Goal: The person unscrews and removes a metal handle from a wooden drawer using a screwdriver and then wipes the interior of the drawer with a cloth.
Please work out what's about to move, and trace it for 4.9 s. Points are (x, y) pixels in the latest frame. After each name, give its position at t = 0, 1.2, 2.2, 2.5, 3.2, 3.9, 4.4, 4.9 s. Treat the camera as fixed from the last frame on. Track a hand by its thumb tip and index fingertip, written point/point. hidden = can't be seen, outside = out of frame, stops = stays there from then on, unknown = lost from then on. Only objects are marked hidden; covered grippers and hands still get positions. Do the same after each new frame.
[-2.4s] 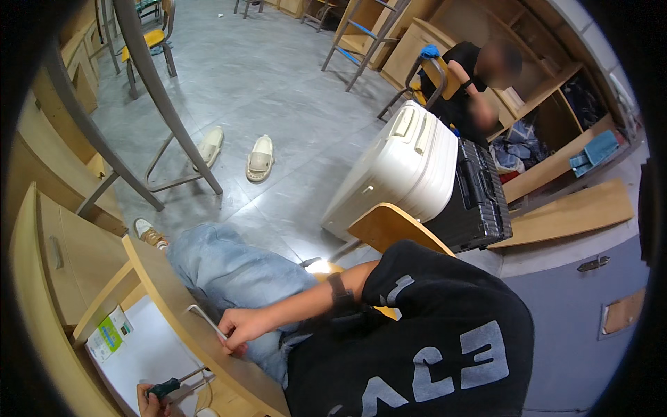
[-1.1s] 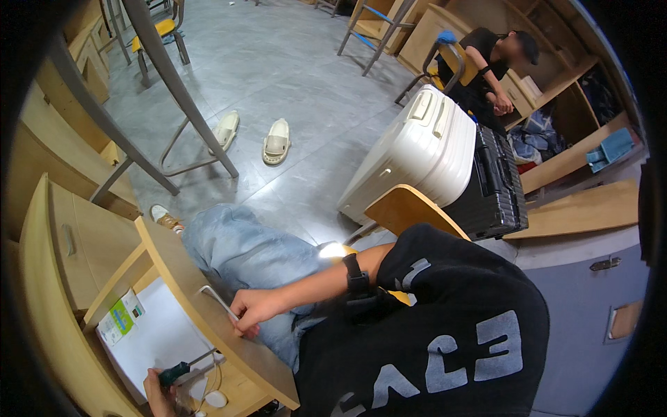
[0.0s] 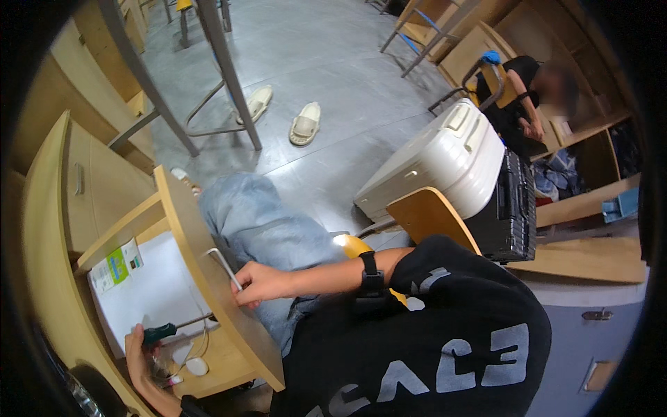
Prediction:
green-handled screwdriver: (169, 329) (133, 282) (147, 283) (147, 283) (152, 283) (155, 278) (155, 281) (149, 289)
metal drawer handle: (226, 268) hidden hidden hidden hidden hidden hidden (239, 277)
left hand: (136, 323)/(149, 335) (115, 293)/(123, 308) (122, 283)/(127, 300) (122, 283)/(128, 301) (122, 286)/(133, 306) (123, 286)/(135, 291) (123, 292)/(136, 300) (113, 288)/(129, 319)
right hand: (236, 301)/(241, 303) (244, 289)/(243, 293) (241, 293)/(237, 292) (243, 292)/(239, 292) (226, 235)/(224, 243) (221, 237)/(218, 243) (214, 245)/(217, 255) (213, 253)/(217, 260)

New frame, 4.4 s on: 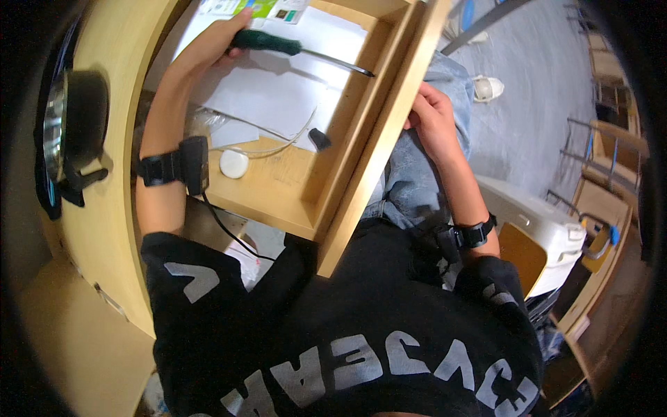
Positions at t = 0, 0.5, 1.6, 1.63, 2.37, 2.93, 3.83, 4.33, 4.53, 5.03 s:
green-handled screwdriver: (292, 47) (286, 46) (289, 40) (287, 40) (289, 37) (256, 38) (261, 30) (272, 35) (285, 34) (292, 38)
metal drawer handle: hidden (393, 134) (393, 128) (393, 127) (395, 127) (374, 129) (379, 125) (380, 128) (384, 133) (396, 128)
left hand: (246, 24)/(247, 42) (246, 8)/(226, 50) (245, 17)/(253, 31) (243, 17)/(248, 34) (241, 11)/(253, 23) (217, 16)/(237, 8) (225, 4)/(239, 4) (240, 6)/(246, 19) (241, 9)/(255, 7) outside/(259, 20)
right hand: (405, 88)/(395, 96) (400, 93)/(392, 101) (401, 94)/(391, 100) (400, 94)/(391, 100) (401, 95)/(391, 99) (381, 91)/(373, 94) (382, 88)/(377, 96) (383, 90)/(376, 96) (390, 93)/(381, 95) (401, 96)/(392, 101)

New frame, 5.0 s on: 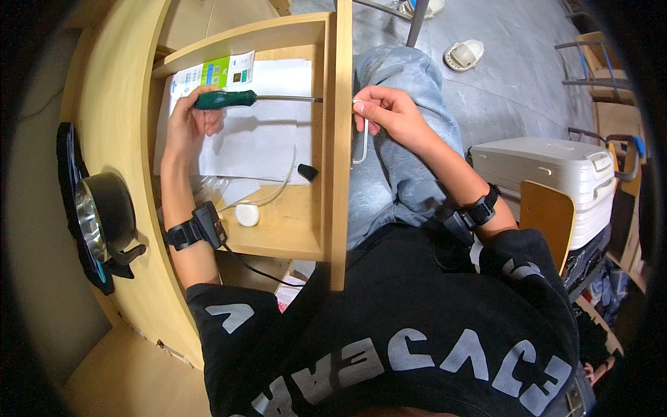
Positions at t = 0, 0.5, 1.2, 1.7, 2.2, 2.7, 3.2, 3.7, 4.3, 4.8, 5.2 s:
green-handled screwdriver: (247, 98) (247, 102) (250, 100) (253, 94) (247, 105) (237, 105) (230, 112) (253, 101) (220, 98) stops
metal drawer handle: (366, 136) (366, 133) (368, 132) (368, 132) (358, 140) (361, 140) (352, 142) (376, 138) (376, 137) (371, 129) (372, 135)
left hand: (193, 87)/(215, 96) (198, 89)/(216, 103) (204, 90)/(211, 108) (211, 92)/(223, 89) (211, 97)/(223, 93) (197, 91)/(204, 119) (197, 91)/(203, 121) (211, 89)/(219, 104) (194, 96)/(196, 90) stops
right hand: (356, 106)/(353, 113) (356, 107)/(354, 113) (359, 108)/(357, 112) (360, 107)/(358, 112) (354, 107)/(351, 111) (353, 108)/(351, 112) (355, 108)/(353, 112) (361, 111)/(359, 116) (366, 104)/(358, 113) (372, 100)/(359, 97) (375, 113)/(357, 98)

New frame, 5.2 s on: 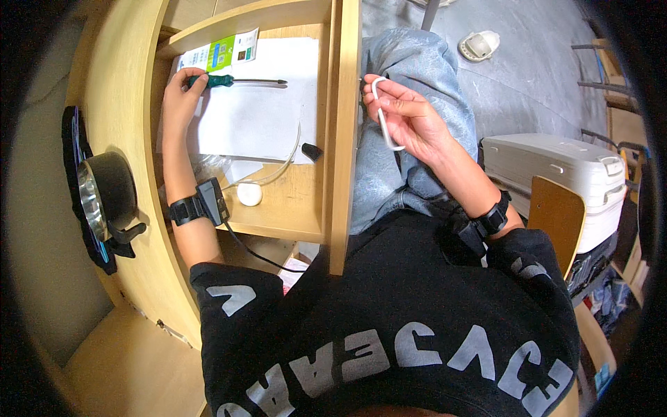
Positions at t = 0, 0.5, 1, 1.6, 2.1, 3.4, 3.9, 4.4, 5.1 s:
green-handled screwdriver: (225, 80) (226, 80) (225, 80) (233, 78) (237, 77) (200, 103) stops
metal drawer handle: (381, 117) (383, 117) (361, 116) (369, 115) (393, 160) (407, 141) (339, 11) (293, 46) (274, 61)
long metal screw: hidden hidden hidden hidden hidden (315, 150) (315, 150) (315, 150) (296, 143)
left hand: (204, 77)/(202, 74) (206, 76)/(204, 75) (206, 74)/(210, 75) (214, 71)/(217, 71) (220, 66)/(224, 69) (284, 109)/(289, 109) (324, 130)/(321, 138) (321, 124)/(304, 128) (286, 143)/(287, 147)
right hand: (385, 94)/(367, 78) (384, 88)/(374, 97) (355, 83)/(354, 100) (362, 83)/(366, 101) (387, 132)/(386, 147) (405, 109)/(404, 126) outside (251, 20)/(259, 34) (228, 51)/(241, 54)

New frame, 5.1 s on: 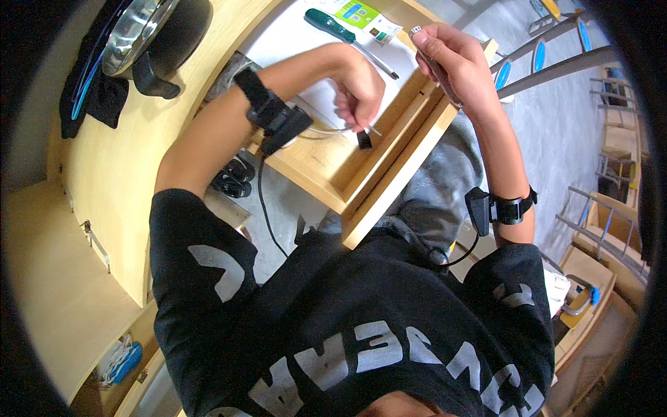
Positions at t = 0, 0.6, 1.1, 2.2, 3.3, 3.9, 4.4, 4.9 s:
metal drawer handle: (436, 71) (446, 82) (454, 97) (455, 98) (454, 99) outside (526, 69) (521, 128)
long metal screw: (375, 131) hidden hidden hidden hidden (415, 121) (415, 121) hidden
left hand: (360, 125)/(355, 128) (429, 96)/(430, 91) (440, 101)/(436, 105) (430, 101)/(426, 93) (430, 106)/(432, 100) (419, 108)/(421, 104) (420, 99)/(416, 104) (415, 112)/(419, 107)
right hand: (418, 33)/(414, 42) (431, 47)/(427, 56) (443, 62)/(439, 70) (443, 62)/(438, 68) (440, 63)/(436, 69) outside (528, 39)/(524, 62) (524, 98)/(517, 109)

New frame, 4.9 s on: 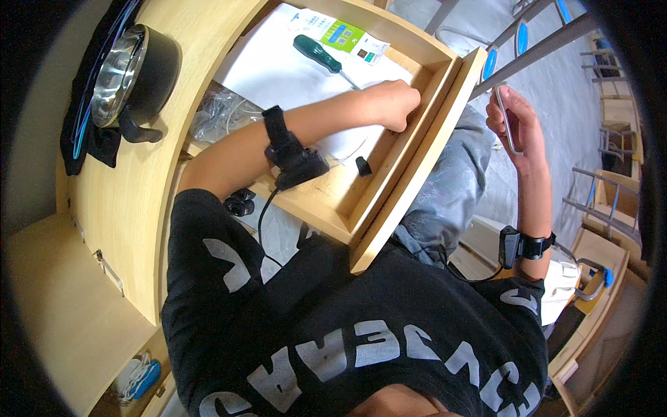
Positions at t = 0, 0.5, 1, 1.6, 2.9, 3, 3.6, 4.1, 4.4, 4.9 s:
metal drawer handle: (505, 121) (490, 121) (444, 65) (429, 74) (419, 51) (419, 51) (413, 42) stops
long metal screw: hidden hidden (423, 60) (438, 82) (439, 49) (439, 48) (433, 39) (434, 44) (433, 43) (433, 50)
left hand: (397, 118)/(401, 113) (399, 113)/(402, 110) (407, 53)/(416, 51) (418, 72)/(432, 66) (409, 70)/(423, 53) (408, 69)/(423, 52) (403, 61)/(418, 48) (401, 62)/(412, 49) stops
right hand: (506, 89)/(499, 101) (487, 90)/(479, 99) (450, 49)/(449, 33) (457, 77)/(449, 61) (446, 57)/(448, 59) (445, 57)/(449, 59) (442, 43)/(444, 47) (439, 50)/(444, 42) (437, 49)/(443, 51) (425, 55)/(445, 49)

